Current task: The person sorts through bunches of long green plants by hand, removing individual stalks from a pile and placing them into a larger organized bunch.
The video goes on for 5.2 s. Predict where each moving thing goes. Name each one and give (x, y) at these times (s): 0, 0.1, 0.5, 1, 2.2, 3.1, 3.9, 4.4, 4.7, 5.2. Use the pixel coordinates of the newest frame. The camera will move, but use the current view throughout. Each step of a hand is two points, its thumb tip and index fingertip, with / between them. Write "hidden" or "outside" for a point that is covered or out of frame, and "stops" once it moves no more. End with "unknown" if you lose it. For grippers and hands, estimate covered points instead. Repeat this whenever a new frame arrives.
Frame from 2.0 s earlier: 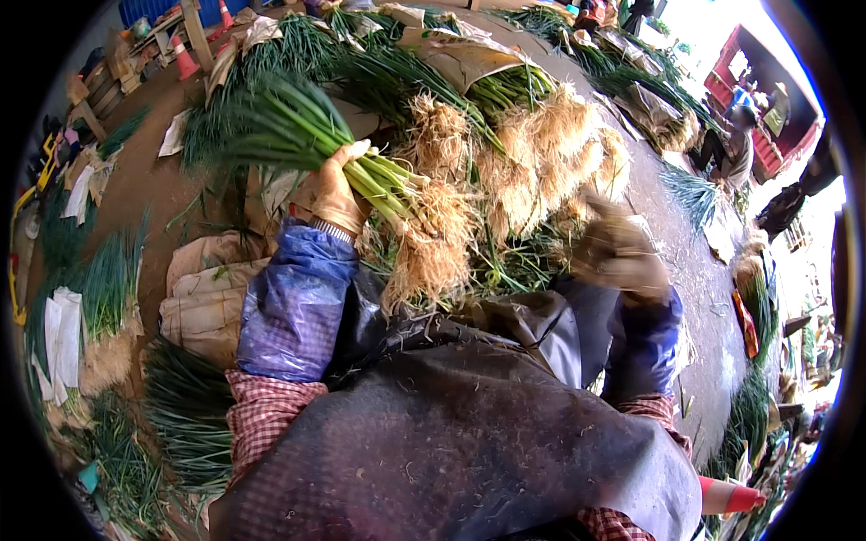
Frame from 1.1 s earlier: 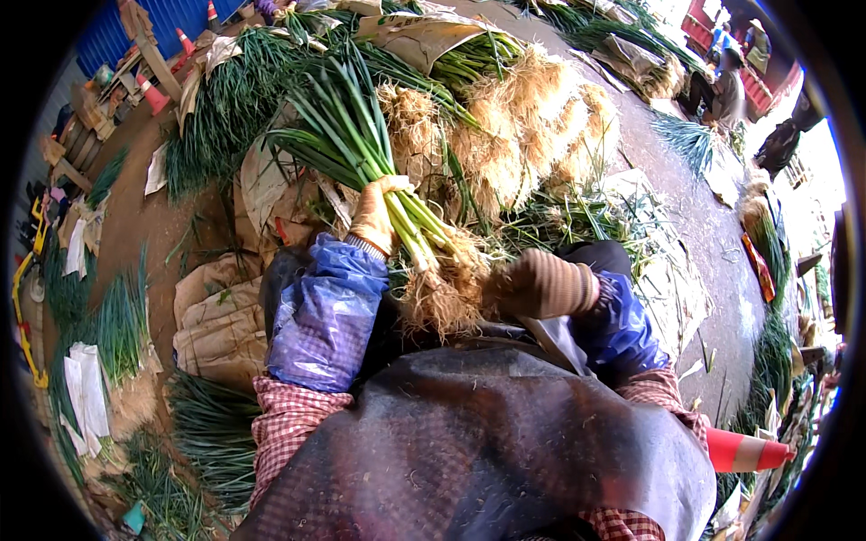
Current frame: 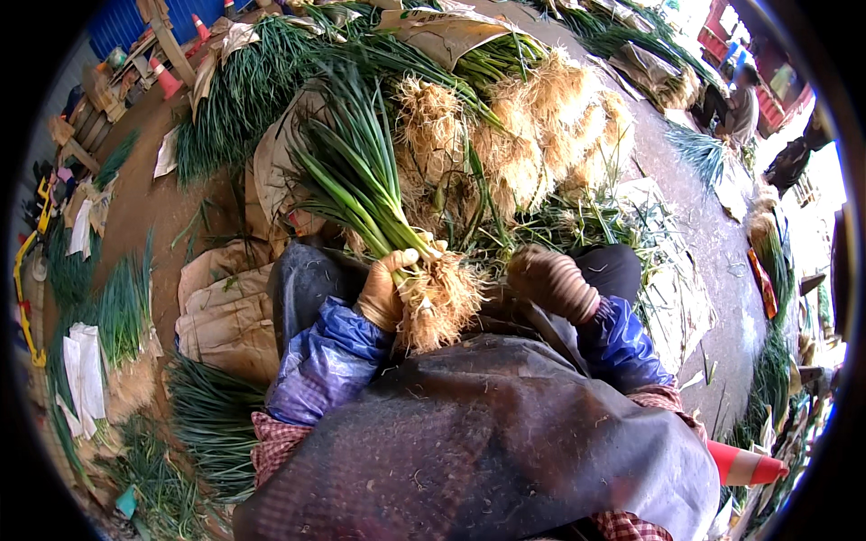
large bunch of green onions: (382, 216) (386, 220) (393, 209) (408, 195) (412, 64) (181, 212) (268, 286) (312, 289) (321, 293) (332, 304)
left hand: (414, 256)/(429, 237) (428, 260)/(440, 241) (437, 227)/(446, 215) (467, 240)/(480, 229) (310, 237)/(322, 217) (136, 285)/(196, 242) (297, 482)/(318, 396) (310, 431)/(309, 394) (319, 442)/(314, 408) (332, 441)/(316, 414)
right hand: (510, 291)/(508, 276) (507, 272)/(505, 234) (454, 331)/(471, 228) (520, 192)/(498, 186) (537, 9)/(502, 1) (400, 298)/(370, 295) (427, 140)/(423, 139) (430, 330)/(415, 326) (408, 252)/(404, 243) (348, 288)/(354, 277)

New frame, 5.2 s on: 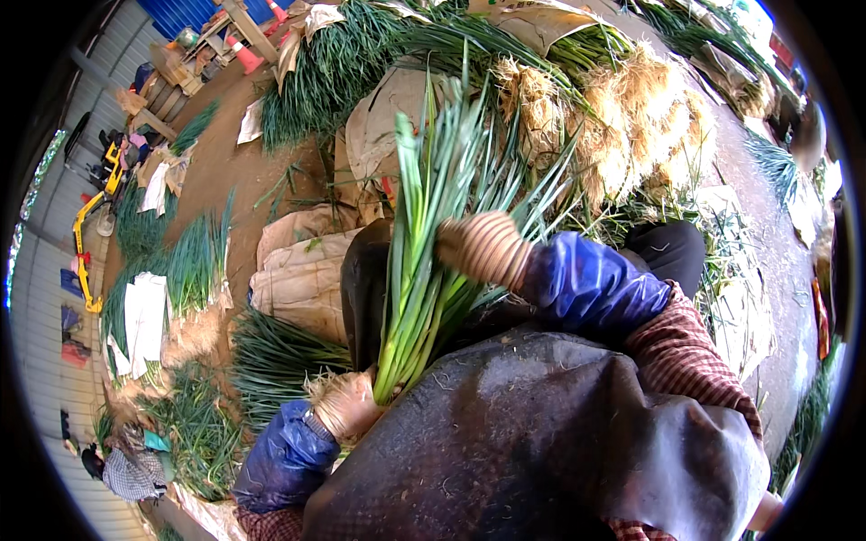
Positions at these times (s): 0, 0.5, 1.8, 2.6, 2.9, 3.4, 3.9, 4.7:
large bunch of green onions: (426, 264) (428, 293) (392, 314) (393, 310) (379, 318) (228, 356) (314, 404) (304, 424)
left hand: (401, 399)/(389, 371) (369, 420)/(345, 391) (270, 377)/(270, 367) (264, 381)/(261, 365) (241, 376)/(245, 345) (274, 419)/(265, 417) (373, 411)/(379, 413) (369, 407)/(351, 407)
right hand: (445, 250)/(451, 241) (545, 214)/(524, 179) (471, 269)/(439, 255) (602, 202)/(595, 194) (449, 226)/(436, 209) (580, 145)/(575, 146) (581, 208)/(580, 197) (576, 240)/(566, 234)

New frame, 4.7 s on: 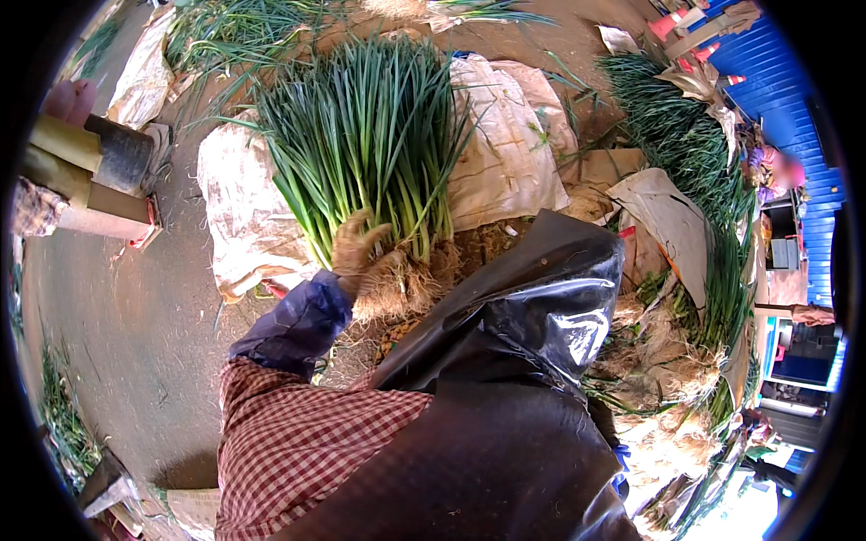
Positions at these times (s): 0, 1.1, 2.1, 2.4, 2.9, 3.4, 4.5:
large bunch of green onions: (368, 183) (400, 149) (400, 149) (400, 149) (400, 149) (400, 149) hidden
left hand: (402, 255)/(389, 228) (437, 206)/(445, 182) (401, 136)/(405, 142) (538, 162)/(538, 152) (449, 241)/(441, 217) (420, 230)/(408, 197) (678, 354)/(688, 345)
right hand: (584, 412)/(584, 401) (576, 418)/(576, 408) (560, 436)/(558, 425) (563, 436)/(560, 427) (554, 436)/(553, 439) (559, 426)/(561, 426) (667, 435)/(672, 440)

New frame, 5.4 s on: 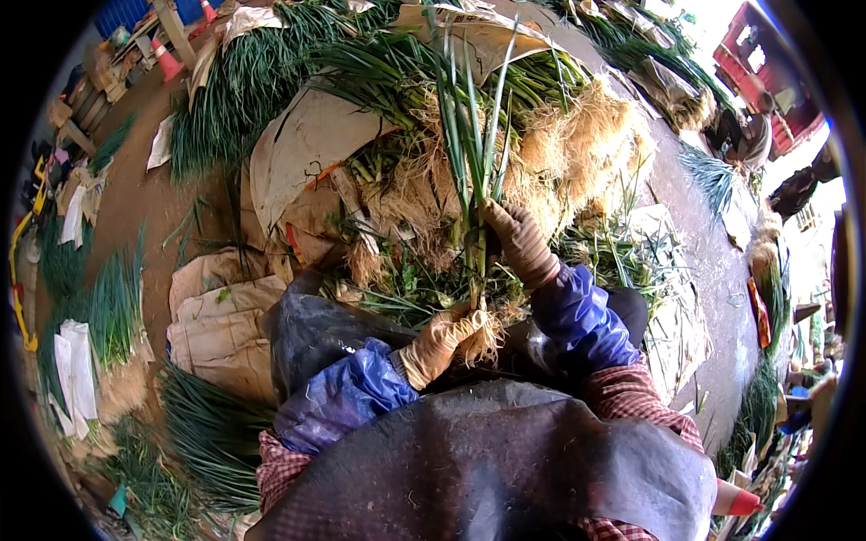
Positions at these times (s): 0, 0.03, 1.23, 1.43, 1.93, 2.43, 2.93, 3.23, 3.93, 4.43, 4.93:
small bunch of green onions: (476, 216) (475, 217) (457, 212) (447, 214) (418, 216) (446, 215) (444, 216) (448, 212) (489, 227) (442, 216) (378, 213)
left hand: (479, 311)/(490, 313) (477, 309)/(489, 312) (462, 296)/(488, 294) (469, 302)/(484, 297) (429, 275)/(449, 270) (453, 284)/(453, 267) (430, 279)/(448, 274) (437, 285)/(465, 285) (462, 299)/(453, 288) (424, 271)/(439, 270) (401, 302)/(420, 270)
right hand: (486, 203)/(472, 218) (483, 205)/(472, 220) (475, 205)/(476, 210) (470, 196)/(464, 203) (547, 242)/(529, 225) (472, 287)/(468, 280) (478, 312)/(466, 308) (453, 265)/(439, 266) (485, 225)/(492, 222) (471, 292)/(471, 283) (494, 205)/(495, 173)

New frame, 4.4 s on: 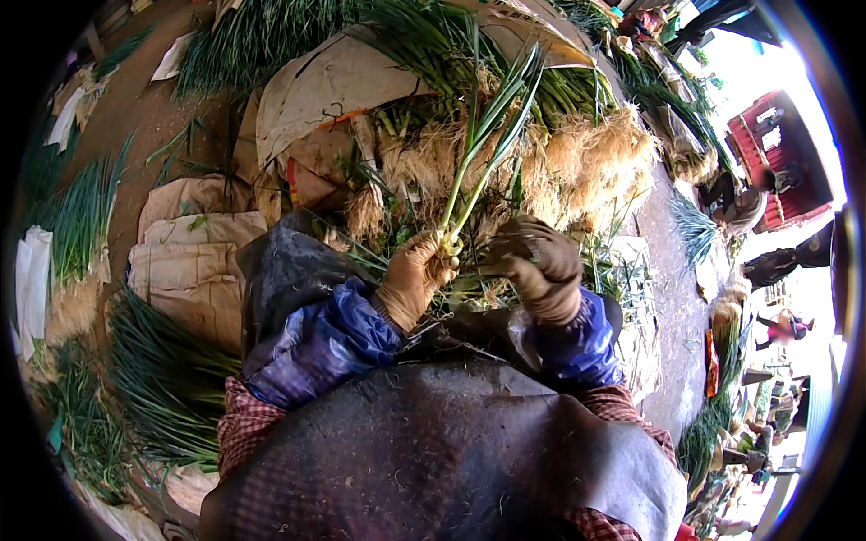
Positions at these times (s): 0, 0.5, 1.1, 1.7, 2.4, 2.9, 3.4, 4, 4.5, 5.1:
small bunch of green onions: (467, 183) (421, 156) (387, 157) (399, 190) (417, 201) (418, 216) (419, 211) (422, 218) (430, 213) (419, 215)
green onion stalks with roots: hidden hidden (528, 63) (439, 173) (448, 181) (437, 195) (442, 183) hidden hidden hidden
left hand: (435, 231)/(449, 234) (423, 250)/(448, 223) (416, 229)/(429, 213) (461, 265)/(461, 247) (464, 289)/(462, 269) (447, 264)/(458, 264) (461, 275)/(477, 270) (456, 300)/(474, 287) (444, 285)/(466, 274) (435, 273)/(448, 260)
right hand: (499, 253)/(497, 246) (518, 185)/(526, 157) (615, 107)/(618, 125) (453, 187)/(465, 192) (448, 189)/(453, 193) (567, 224)/(553, 211) (499, 241)/(489, 230) (563, 187)/(533, 183) (509, 210)/(487, 215) (468, 315)/(469, 312)

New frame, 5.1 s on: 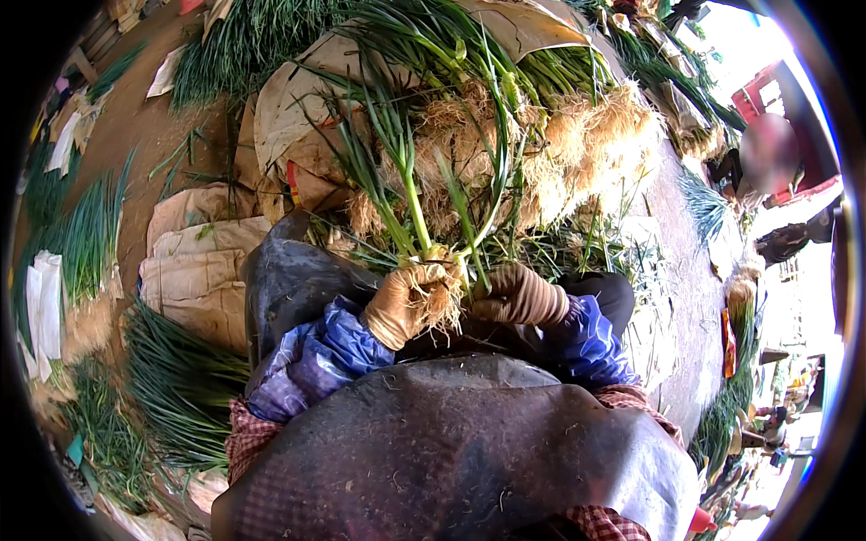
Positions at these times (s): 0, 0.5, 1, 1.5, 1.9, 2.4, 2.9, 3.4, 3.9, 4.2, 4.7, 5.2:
small bunch of green onions: (417, 210) (423, 212) (397, 195) (355, 193) (320, 186) (324, 193) (331, 168) (400, 194) (407, 197) (406, 200) (405, 211) (396, 219)
green onion stalks with roots: hidden hidden hidden hidden (367, 116) (581, 58) (522, 110) (463, 138) (462, 154) (491, 162) (464, 167) (483, 172)
left hand: (437, 268)/(450, 253) (455, 272)/(462, 272) (413, 257)/(434, 223) (396, 268)/(402, 234) (370, 280)/(364, 251) (329, 307)/(342, 289) (391, 216)/(392, 198) (446, 260)/(457, 244) (455, 284)/(456, 265) (453, 287)/(462, 269) (453, 275)/(458, 252) (423, 278)/(429, 263)
right hand: (473, 308)/(476, 305) (472, 277)/(446, 240) (455, 300)/(457, 295) (420, 171)/(404, 143) (395, 128)/(408, 136) (595, 104)/(598, 109) (543, 160)/(518, 151) (481, 208)/(468, 191) (463, 159)/(469, 167) (493, 189)/(483, 189) (459, 214)/(458, 217) (458, 275)/(455, 275)

